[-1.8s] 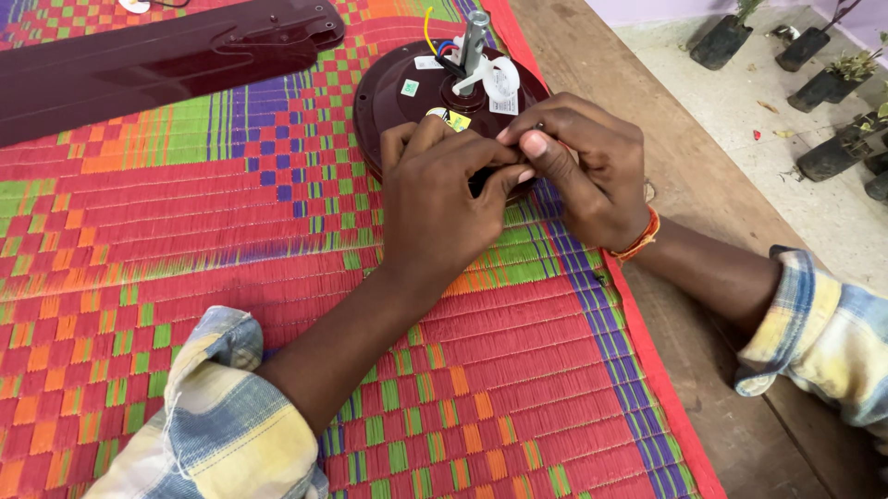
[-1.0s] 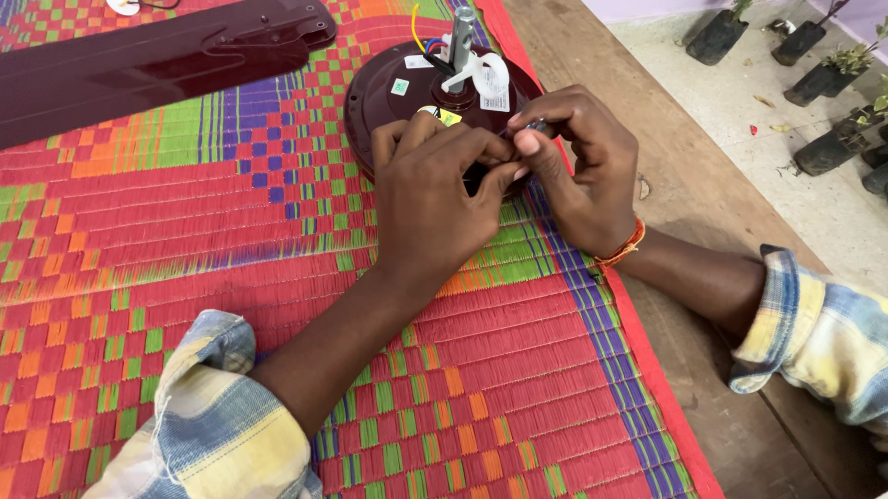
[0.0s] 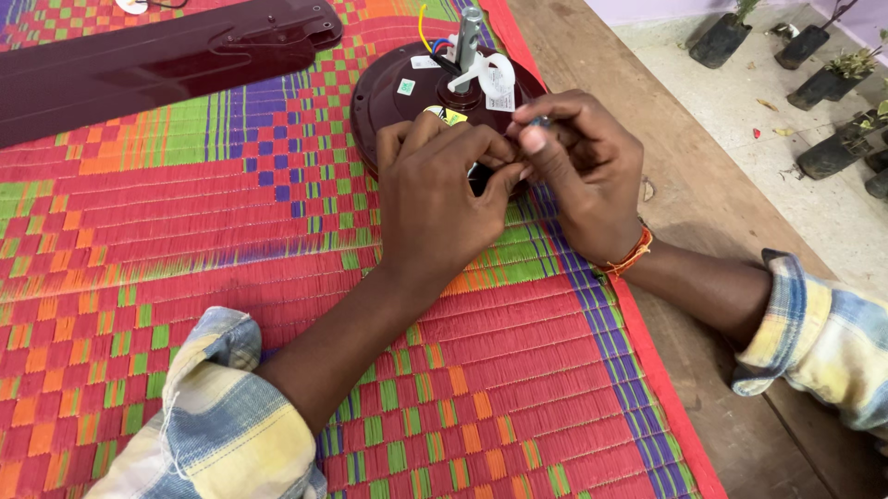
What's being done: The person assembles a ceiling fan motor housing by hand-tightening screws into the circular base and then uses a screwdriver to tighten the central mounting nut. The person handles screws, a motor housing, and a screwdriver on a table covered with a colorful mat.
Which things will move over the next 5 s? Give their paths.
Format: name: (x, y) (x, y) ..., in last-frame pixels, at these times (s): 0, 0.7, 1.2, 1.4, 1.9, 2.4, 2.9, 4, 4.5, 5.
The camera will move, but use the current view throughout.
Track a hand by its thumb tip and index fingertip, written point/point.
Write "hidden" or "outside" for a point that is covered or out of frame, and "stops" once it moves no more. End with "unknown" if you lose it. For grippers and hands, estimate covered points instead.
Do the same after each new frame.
left hand: (523, 167)/(501, 165) (527, 165)/(507, 156) (527, 162)/(507, 156) (522, 163)/(500, 162) (515, 160)/(493, 164) (519, 160)/(503, 157) (519, 159)/(504, 150) (522, 155)/(510, 147) (521, 155)/(505, 152) (525, 156)/(508, 154)
right hand: (533, 134)/(525, 115) (528, 128)/(508, 120) (530, 116)/(498, 123) (526, 131)/(516, 104) (521, 136)/(523, 130) (533, 130)/(507, 124) (531, 135)/(505, 123) (534, 128)/(512, 115) stops

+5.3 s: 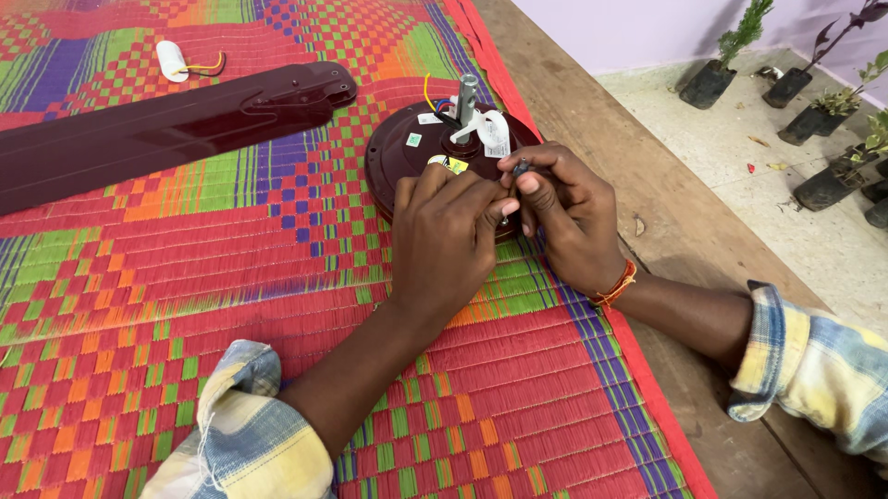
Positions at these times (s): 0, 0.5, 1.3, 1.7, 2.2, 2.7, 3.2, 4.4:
right hand: (527, 177)/(508, 167) (528, 180)/(507, 172) (520, 176)/(494, 171) (517, 179)/(510, 172) (526, 178)/(503, 175) (515, 181)/(511, 173) (519, 179)/(506, 175) (518, 179)/(525, 160)

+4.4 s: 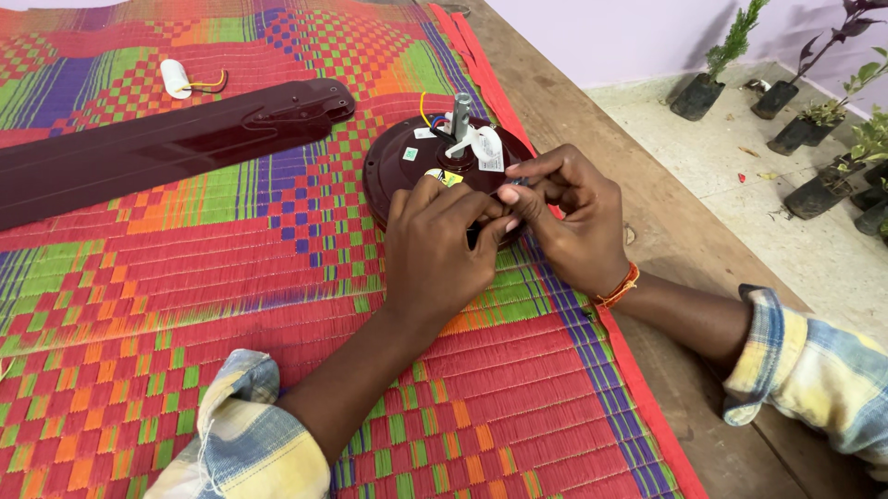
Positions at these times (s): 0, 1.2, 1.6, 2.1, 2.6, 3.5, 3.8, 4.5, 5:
small screwdriver: (515, 186) (510, 191) (502, 192) (499, 191) (506, 196) (500, 193) (501, 196) (531, 169) hidden
left hand: (510, 221)/(494, 219) (503, 221)/(494, 215) (507, 218)/(498, 211) (502, 218)/(494, 212) (505, 219)/(497, 208) (504, 216)/(497, 209) (507, 216)/(497, 209) (505, 218)/(503, 209) (499, 221)/(501, 197)
right hand: (511, 193)/(518, 175) (501, 203)/(518, 188) (507, 196)/(487, 184) (512, 195)/(491, 182) (500, 209)/(509, 197) (510, 197)/(499, 184) (510, 194)/(490, 189) (542, 157)/(526, 156) (549, 155)/(542, 152)

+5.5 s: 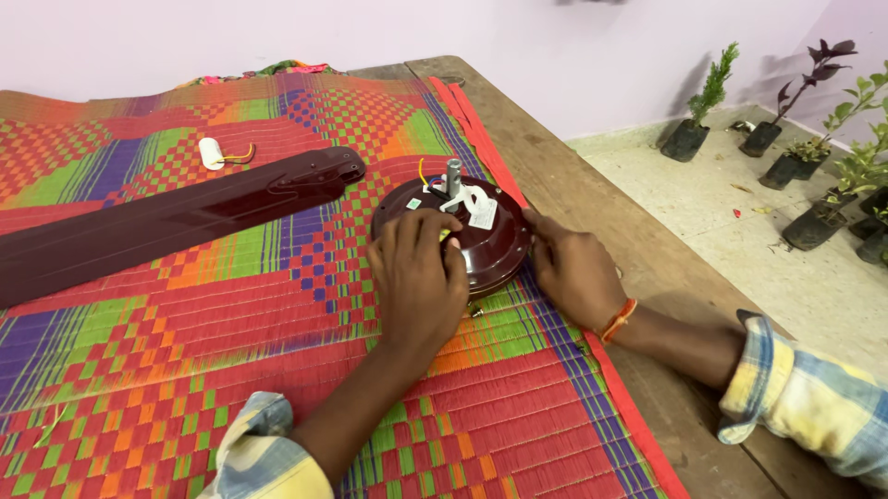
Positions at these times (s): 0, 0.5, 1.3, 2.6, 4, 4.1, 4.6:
small screwdriver: hidden hidden hidden hidden (520, 235) (517, 228) (494, 228)
left hand: (453, 245)/(455, 227) (452, 243)/(435, 219) (444, 241)/(421, 198) (438, 244)/(418, 205) (484, 254)/(492, 245) (502, 256)/(509, 251) (495, 246)/(494, 233)
right hand: (537, 242)/(525, 212) (508, 332)/(480, 305) (533, 308)/(510, 264) (529, 288)/(506, 250) (532, 224)/(512, 218) (541, 215)/(517, 209) (490, 236)/(471, 211)

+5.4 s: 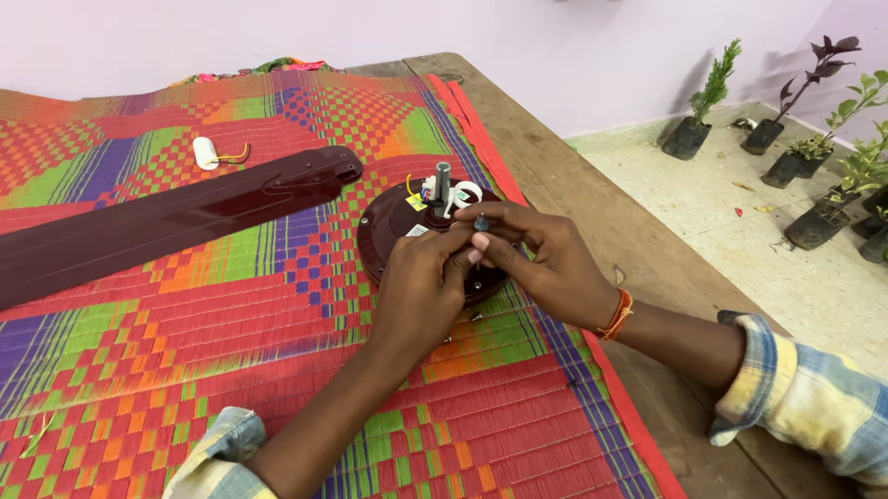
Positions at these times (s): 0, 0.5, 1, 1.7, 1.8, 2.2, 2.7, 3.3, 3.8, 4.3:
small screwdriver: (480, 229) (484, 239) (482, 242) (481, 245) (481, 244) (481, 250) stops
left hand: (476, 250)/(477, 243) (475, 256)/(474, 249) (474, 261)/(476, 260) (471, 264)/(475, 256) (476, 266)/(479, 257) (480, 269)/(477, 260) (474, 273)/(468, 268) (475, 270)/(475, 261) (471, 272)/(472, 264) (481, 271)/(476, 262)
right hand: (481, 242)/(463, 215) (484, 253)/(461, 228) (479, 256)/(459, 235) (476, 258)/(460, 234) (476, 253)/(472, 231) (485, 251)/(480, 241) (489, 252)/(481, 244) (472, 260)/(505, 253) (473, 256)/(491, 254) (478, 252)/(490, 246)

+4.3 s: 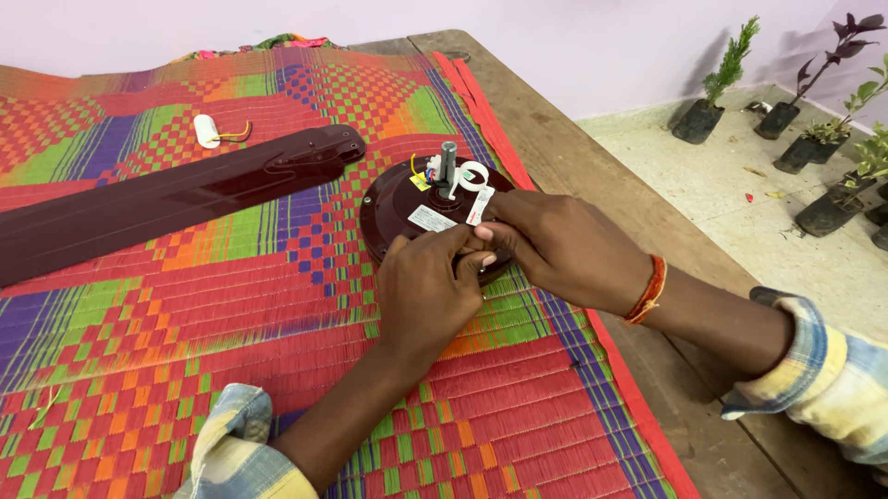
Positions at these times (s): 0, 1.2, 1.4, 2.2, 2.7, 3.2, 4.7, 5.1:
left hand: (488, 251)/(482, 242) (493, 253)/(485, 255) (496, 257)/(485, 257) (434, 217)/(351, 202) (449, 233)/(353, 171) (453, 240)/(362, 168) (431, 226)/(356, 186) (431, 230)/(367, 191)
right hand: (485, 231)/(497, 225) (496, 249)/(505, 242) (502, 250)/(512, 247) (496, 267)/(513, 261) (495, 271)/(507, 270) (508, 273)/(504, 271) (468, 243)/(483, 245) (516, 189)/(524, 212)

